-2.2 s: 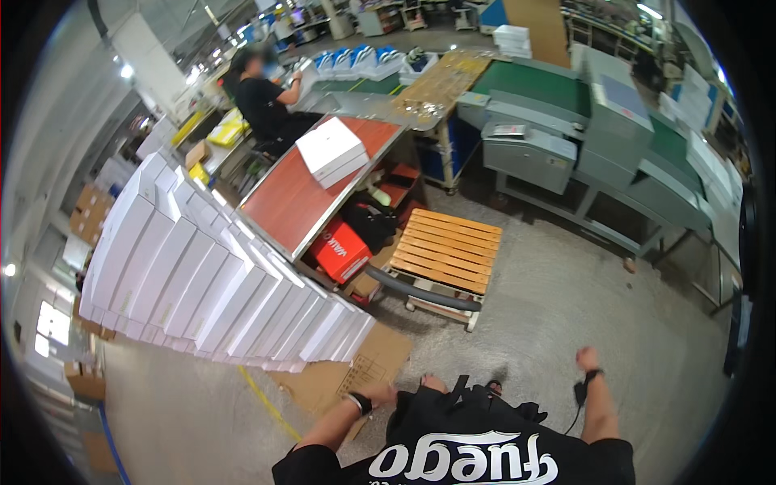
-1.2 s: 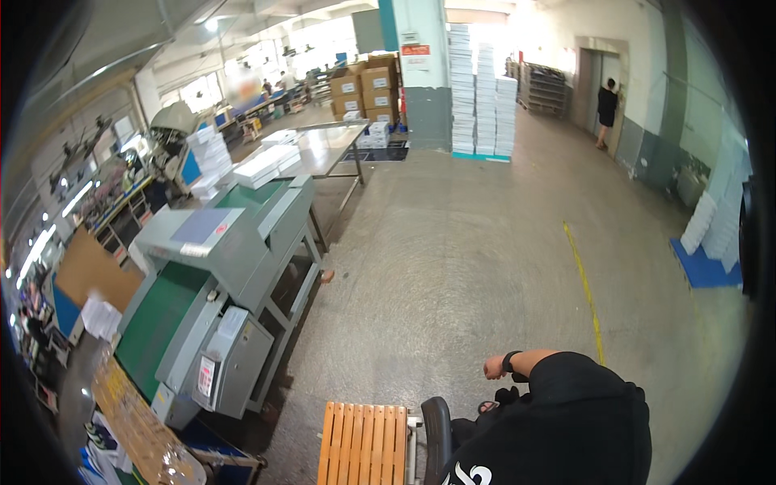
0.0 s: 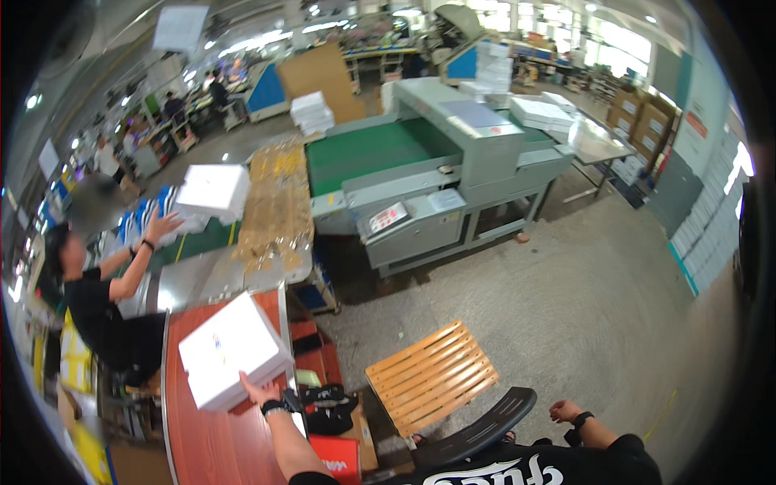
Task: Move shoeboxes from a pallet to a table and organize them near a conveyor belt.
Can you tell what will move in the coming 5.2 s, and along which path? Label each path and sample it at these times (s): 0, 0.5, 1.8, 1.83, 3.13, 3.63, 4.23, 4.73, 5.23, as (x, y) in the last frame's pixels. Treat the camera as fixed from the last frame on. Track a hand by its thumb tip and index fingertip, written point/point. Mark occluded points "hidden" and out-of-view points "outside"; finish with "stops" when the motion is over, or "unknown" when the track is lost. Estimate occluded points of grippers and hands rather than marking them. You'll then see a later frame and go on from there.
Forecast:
white GEOX shoebox: (234, 352) (266, 337) (642, 245) (642, 242) (652, 254) (654, 209) (654, 168) (648, 153) (636, 160)
left hand: (238, 374)/(249, 373) (258, 373)/(268, 368) (632, 248)/(644, 226) (633, 243)/(645, 222) (618, 183)/(615, 182) (638, 183)/(638, 185) (620, 166)/(618, 167) (622, 158)/(619, 160) (629, 161)/(626, 164)
right hand: (551, 411)/(550, 412) (553, 402)/(551, 405) (663, 262)/(656, 259) (662, 258)/(655, 255) (650, 255)/(653, 265) (654, 212)/(656, 217) (655, 168)/(658, 173) (649, 154)/(651, 157) (635, 166)/(635, 167)

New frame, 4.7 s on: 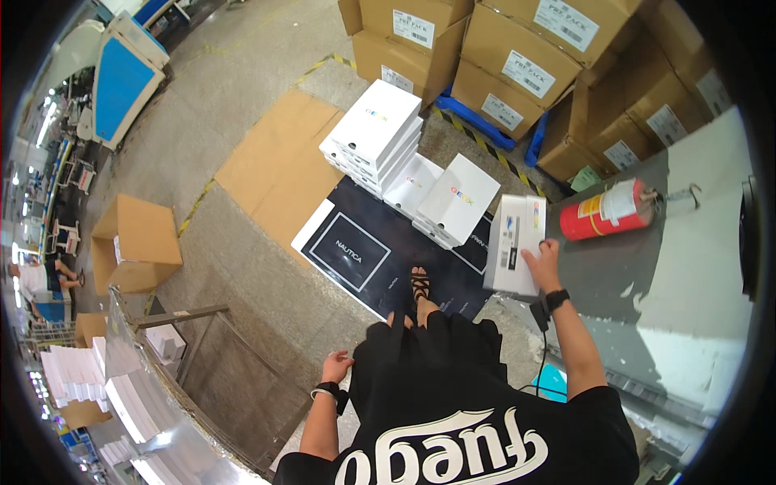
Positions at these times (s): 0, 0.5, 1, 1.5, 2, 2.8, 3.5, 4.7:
white GEOX shoebox: (518, 245) (472, 172) (453, 178) (441, 174) (374, 286) stops
small white GEOX shoebox: (154, 472) (154, 472) (154, 472) (154, 472) (154, 472) (154, 472) (154, 472) (181, 477)
left hand: (350, 360)/(345, 352) (370, 380)/(366, 377) (378, 372)/(376, 369) (382, 371)/(381, 369) (400, 392)/(393, 389) (476, 474)/(476, 471) outside outside
right hand: (523, 253)/(535, 248) (466, 226)/(467, 228) (451, 232)/(452, 231) (458, 233)/(459, 230) (475, 225)/(472, 225) (384, 413)/(382, 409) outside outside/(177, 483)

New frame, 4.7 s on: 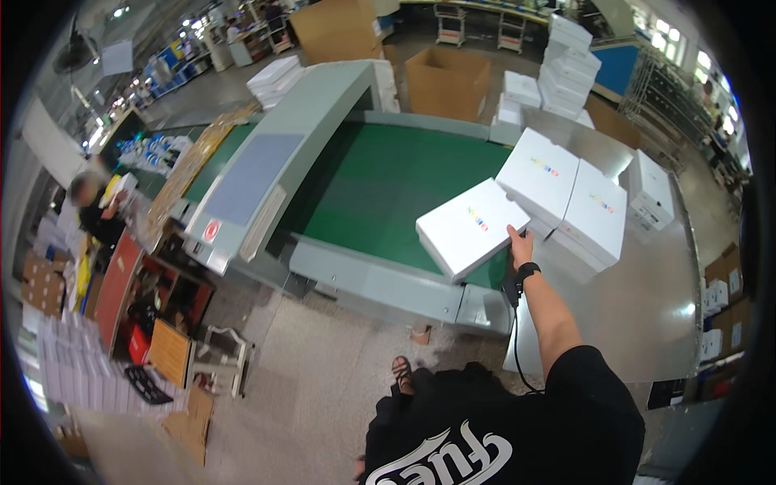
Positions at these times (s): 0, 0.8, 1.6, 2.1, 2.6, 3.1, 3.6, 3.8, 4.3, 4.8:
small white GEOX shoebox: (473, 227) (488, 215) (653, 314) (724, 276) (689, 264) (688, 228) stops
white GEOX shoebox: (594, 210) (594, 210) (594, 210) (594, 210) (597, 213) (626, 259) (633, 303) (655, 289) (680, 291) (701, 188)
white GEOX shoebox: (538, 176) (538, 176) (538, 176) (538, 176) (538, 176) (538, 176) (538, 176) (538, 176) (538, 176) (583, 186)
left hand: (348, 447)/(351, 447) (332, 386)/(330, 380) (387, 379)/(389, 375) (522, 315)/(522, 301) (587, 258)/(573, 258) (601, 295)/(589, 283) (608, 359)/(602, 342) (615, 329)/(607, 324) (649, 283)/(638, 291) (606, 241)/(602, 206)
right hand: (512, 225)/(523, 229) (509, 219)/(525, 226) (661, 294)/(652, 303) (738, 295)/(731, 303) (678, 288)/(680, 290) (664, 249)/(664, 238) (650, 309)/(641, 314) (666, 310)/(653, 311) (684, 309)/(670, 306) (710, 227)/(699, 216)

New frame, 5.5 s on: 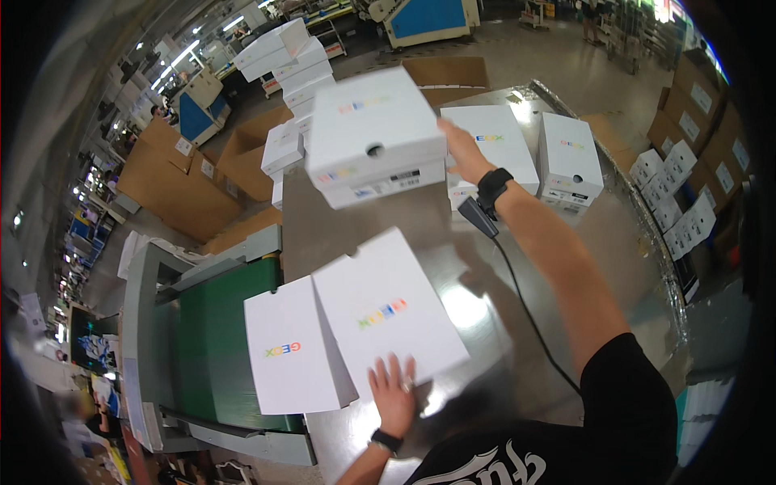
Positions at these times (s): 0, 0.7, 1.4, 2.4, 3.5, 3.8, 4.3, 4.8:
white GEOX shoebox: (373, 136) (380, 215) stops
white GEOX shoebox: (388, 313) (483, 339) (457, 368) (361, 146) (356, 186) stops
white GEOX shoebox: (295, 348) (295, 348) (295, 348) (297, 348) (379, 390) (379, 432) (379, 415) (368, 286)
left hand: (405, 387)/(409, 360) (390, 396)/(371, 372) (382, 427)/(401, 413) (318, 410)/(321, 407) (403, 463)/(401, 452) (391, 482)/(389, 471) (321, 469)/(346, 451) outside/(259, 423)
right hand: (436, 132)/(431, 141) (545, 333)/(544, 331) (529, 385)/(511, 375) (419, 161)/(420, 153) (431, 392)/(440, 387) (474, 412)/(471, 410) (417, 412)/(428, 407) (504, 383)/(469, 359)

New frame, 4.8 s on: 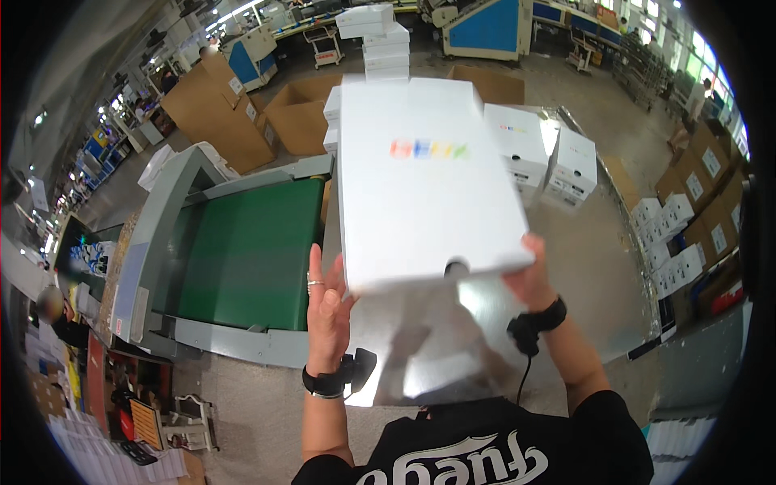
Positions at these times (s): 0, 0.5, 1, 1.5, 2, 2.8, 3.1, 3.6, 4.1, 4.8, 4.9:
white GEOX shoebox: (430, 179) (437, 81) hidden hidden hidden hidden hidden hidden hidden hidden hidden
left hand: (338, 294)/(321, 253) (389, 381)/(380, 373) (359, 429)/(355, 414) (294, 475)/(284, 467) (258, 484)/outside (169, 443)/(171, 444) (180, 429)/(185, 432) (144, 397)/(147, 399) (143, 402)/(146, 402) (154, 409)/(157, 407) (155, 409)/(158, 408)
right hand: (528, 233)/(502, 222) (477, 88)/(475, 100) (374, 366)/(372, 365) (298, 463)/(299, 457) (207, 440)/(209, 436) (153, 401)/(156, 401) (136, 383)/(139, 383) (134, 366)/(137, 365) (143, 371)/(145, 369) (140, 367)/(140, 367) (140, 365)/(140, 366)

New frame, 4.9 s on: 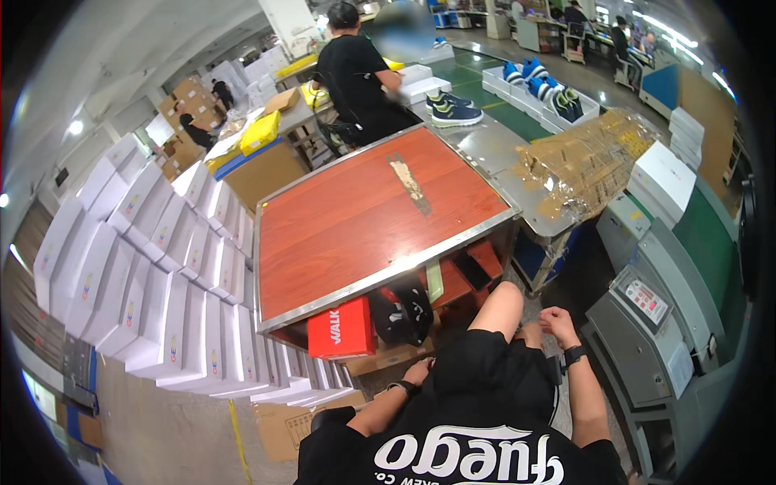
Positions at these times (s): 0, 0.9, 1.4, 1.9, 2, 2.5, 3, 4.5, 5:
left hand: (441, 369)/(439, 362) (431, 364)/(426, 358) (433, 364)/(427, 360) (431, 363)/(425, 360) (431, 365)/(425, 361) (433, 364)/(425, 359) (432, 364)/(425, 360) (428, 365)/(421, 361) (387, 244)/(380, 217)
right hand: (543, 315)/(542, 315) (523, 294)/(525, 297) (519, 299)/(524, 299) (520, 296)/(525, 299) (523, 299)/(528, 303) (517, 291)/(517, 296) (517, 295)/(522, 302) (522, 298)/(527, 302) (528, 300)/(533, 304)

